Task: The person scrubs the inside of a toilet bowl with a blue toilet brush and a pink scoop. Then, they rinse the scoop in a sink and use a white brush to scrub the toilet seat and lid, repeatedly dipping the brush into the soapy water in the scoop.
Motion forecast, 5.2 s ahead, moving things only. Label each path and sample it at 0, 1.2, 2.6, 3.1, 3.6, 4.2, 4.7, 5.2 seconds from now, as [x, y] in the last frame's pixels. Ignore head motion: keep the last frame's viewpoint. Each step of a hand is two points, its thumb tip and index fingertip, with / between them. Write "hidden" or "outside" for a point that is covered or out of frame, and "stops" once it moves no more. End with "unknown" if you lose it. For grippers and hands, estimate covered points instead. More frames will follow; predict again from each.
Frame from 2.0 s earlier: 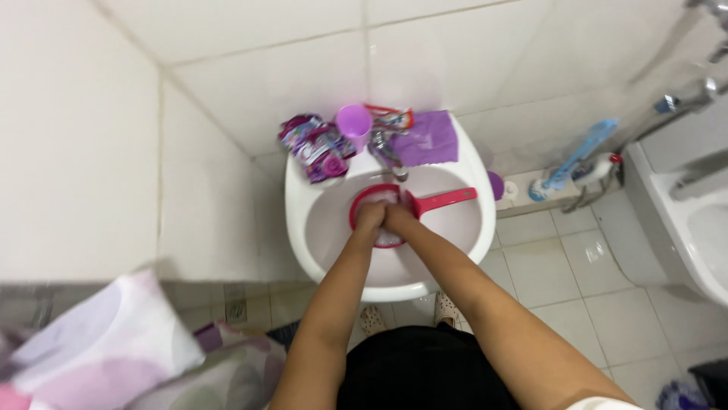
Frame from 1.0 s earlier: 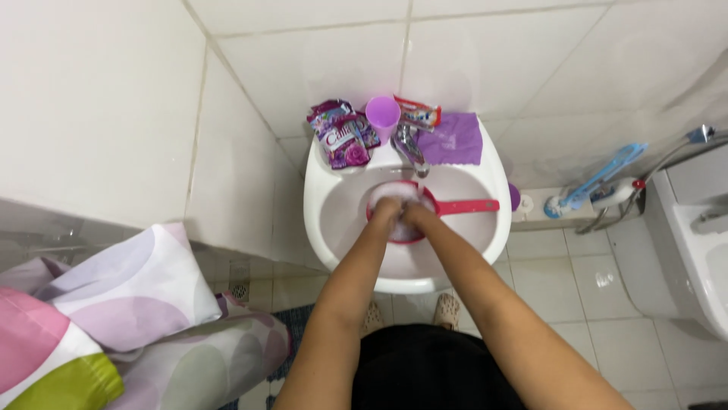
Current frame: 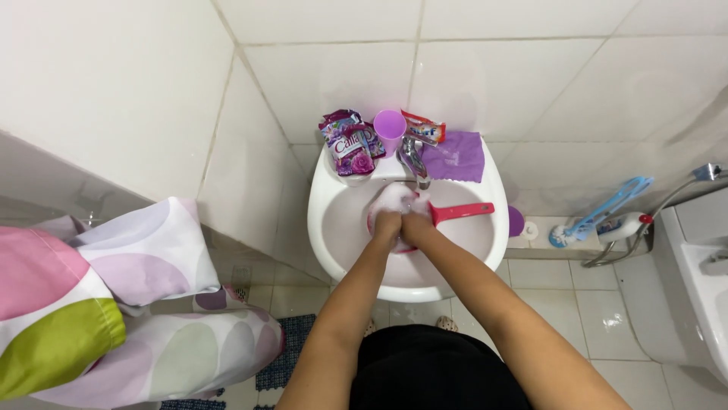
pink plastic scoop: [404, 216] [404, 216] [399, 237] [403, 234] [423, 232] stops
left hand: [399, 212]/[401, 214] [438, 229]/[441, 223] [428, 237]/[427, 242] [452, 237]/[456, 238] [540, 253]/[531, 253] outside outside outside
right hand: [400, 228]/[406, 228] [476, 170]/[472, 164] [434, 249]/[435, 244] [460, 265]/[457, 257] [565, 279]/[555, 279] outside outside outside

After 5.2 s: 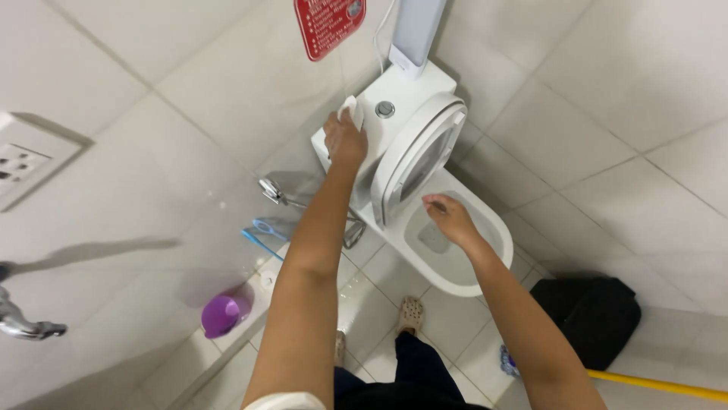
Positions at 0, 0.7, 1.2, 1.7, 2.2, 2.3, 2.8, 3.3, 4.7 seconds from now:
pink plastic scoop: outside outside outside outside outside outside outside outside [455, 199]
white scrub brush with dark bristles: [348, 115] [344, 136] [343, 138] [385, 192] [255, 258] [203, 297] outside outside [404, 154]
left hand: [364, 131]/[345, 109] [357, 147]/[335, 127] [358, 142]/[335, 132] [380, 205]/[370, 200] [229, 336]/[212, 321] [155, 393]/[146, 377] outside outside [419, 156]/[410, 144]
right hand: [427, 206]/[423, 200] [423, 154]/[422, 144] [409, 122]/[419, 130] [413, 192]/[409, 192] [272, 253]/[277, 260] [214, 292]/[224, 297] outside outside [458, 243]/[461, 241]

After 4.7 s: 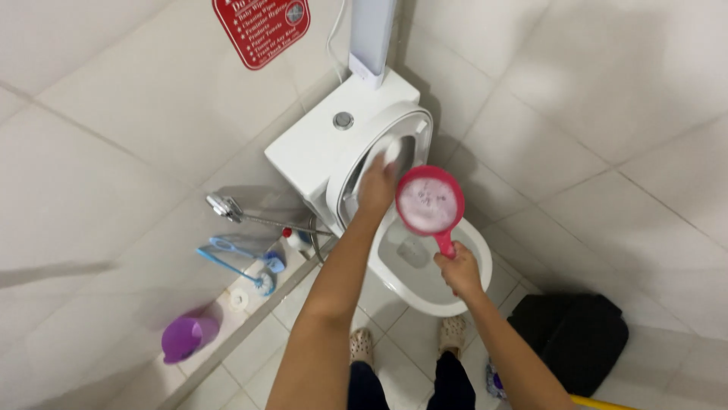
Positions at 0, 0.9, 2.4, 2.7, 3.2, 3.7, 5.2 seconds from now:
pink plastic scoop: [430, 203] [520, 153] [479, 163] [459, 169] [446, 177] [467, 180] [506, 189]
white scrub brush with dark bristles: [387, 157] [434, 116] [442, 146] [369, 178] [365, 189] [425, 153] [423, 158]
left hand: [392, 158]/[383, 146] [458, 114]/[447, 104] [451, 158]/[440, 149] [380, 180]/[371, 173] [374, 201]/[367, 193] [435, 159]/[432, 156] [434, 155]/[427, 148]
right hand: [437, 250]/[440, 248] [529, 200]/[534, 201] [497, 210]/[500, 208] [472, 214]/[476, 215] [459, 223]/[463, 224] [476, 227]/[479, 229] [511, 236]/[514, 237]

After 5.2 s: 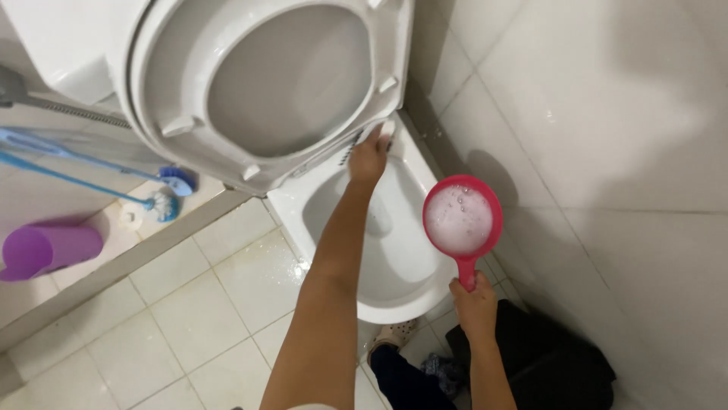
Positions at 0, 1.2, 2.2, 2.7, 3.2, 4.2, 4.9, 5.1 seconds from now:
pink plastic scoop: [462, 219] [515, 324] [374, 317] [322, 287] [283, 267] [391, 211] [403, 224] [401, 229]
white scrub brush with dark bristles: [373, 138] [479, 271] [326, 268] [259, 226] [243, 239] [333, 173] [367, 188] [342, 191]
left hand: [387, 137]/[382, 124] [480, 279]/[480, 270] [322, 277]/[319, 260] [271, 249]/[268, 228] [242, 236]/[236, 228] [344, 184]/[345, 163] [375, 195]/[367, 179] [349, 202]/[339, 187]
right hand: [453, 280]/[458, 283] [500, 393]/[510, 398] [367, 390]/[381, 388] [318, 355]/[333, 352] [286, 327]/[301, 320] [384, 276]/[392, 272] [394, 283]/[401, 278] [396, 299]/[402, 297]

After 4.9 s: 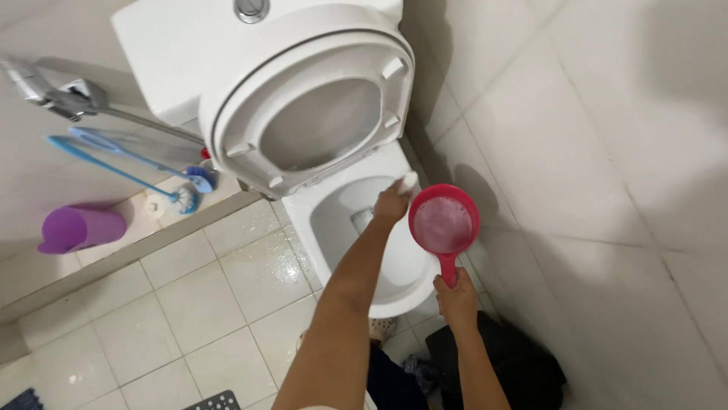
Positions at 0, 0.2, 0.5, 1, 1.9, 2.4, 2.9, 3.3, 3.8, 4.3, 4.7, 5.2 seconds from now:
pink plastic scoop: [444, 222] [448, 231] [445, 242] [431, 218] [424, 93] [473, 118] [462, 158] [440, 172] [362, 200] [279, 247] [169, 286] outside
white scrub brush with dark bristles: [404, 186] [389, 190] [337, 192] [275, 177] [324, 113] [359, 72] [392, 107] [366, 156] [250, 153] [197, 138] [175, 196] outside
left hand: [411, 193]/[404, 177] [396, 202]/[385, 186] [346, 219]/[340, 198] [289, 208]/[287, 183] [335, 138]/[337, 109] [380, 85]/[378, 63] [406, 124]/[408, 109] [374, 167]/[381, 160] [261, 175]/[267, 158] [192, 172]/[188, 141] [159, 249]/[158, 204] outside
right hand: [435, 275]/[440, 270] [441, 289]/[445, 287] [449, 298]/[453, 297] [447, 287]/[451, 281] [429, 187]/[443, 178] [473, 188]/[478, 196] [457, 219]/[461, 221] [435, 227]/[440, 232] [371, 257]/[377, 260] [308, 305]/[316, 324] [236, 369]/[247, 376] [79, 207]/[113, 231]

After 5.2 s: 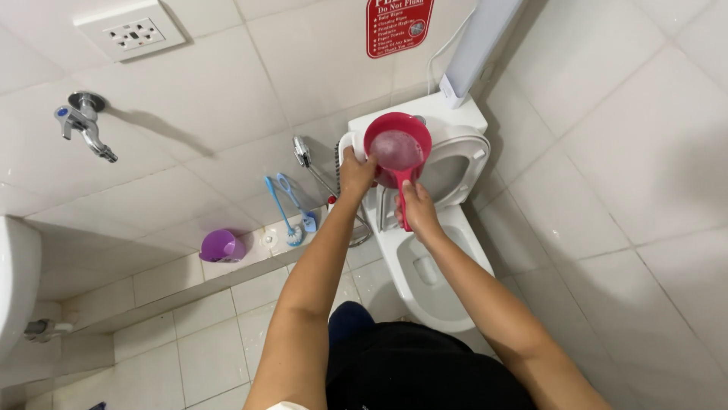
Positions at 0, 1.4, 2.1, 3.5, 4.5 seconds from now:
pink plastic scoop: [397, 149] [369, 129] [369, 129] [369, 129] [337, 118]
white scrub brush with dark bristles: [348, 155] [354, 129] stops
white toilet seat: [440, 174] [429, 181] [449, 248] [422, 264] [422, 264]
left hand: [375, 154]/[359, 151] [417, 157]/[416, 153] [436, 268]/[438, 264] [437, 297]/[437, 291] [319, 152]/[321, 149]
right hand: [405, 182]/[402, 194] [420, 174]/[421, 183] [458, 261]/[468, 258] [452, 314]/[452, 311] [364, 197]/[364, 198]

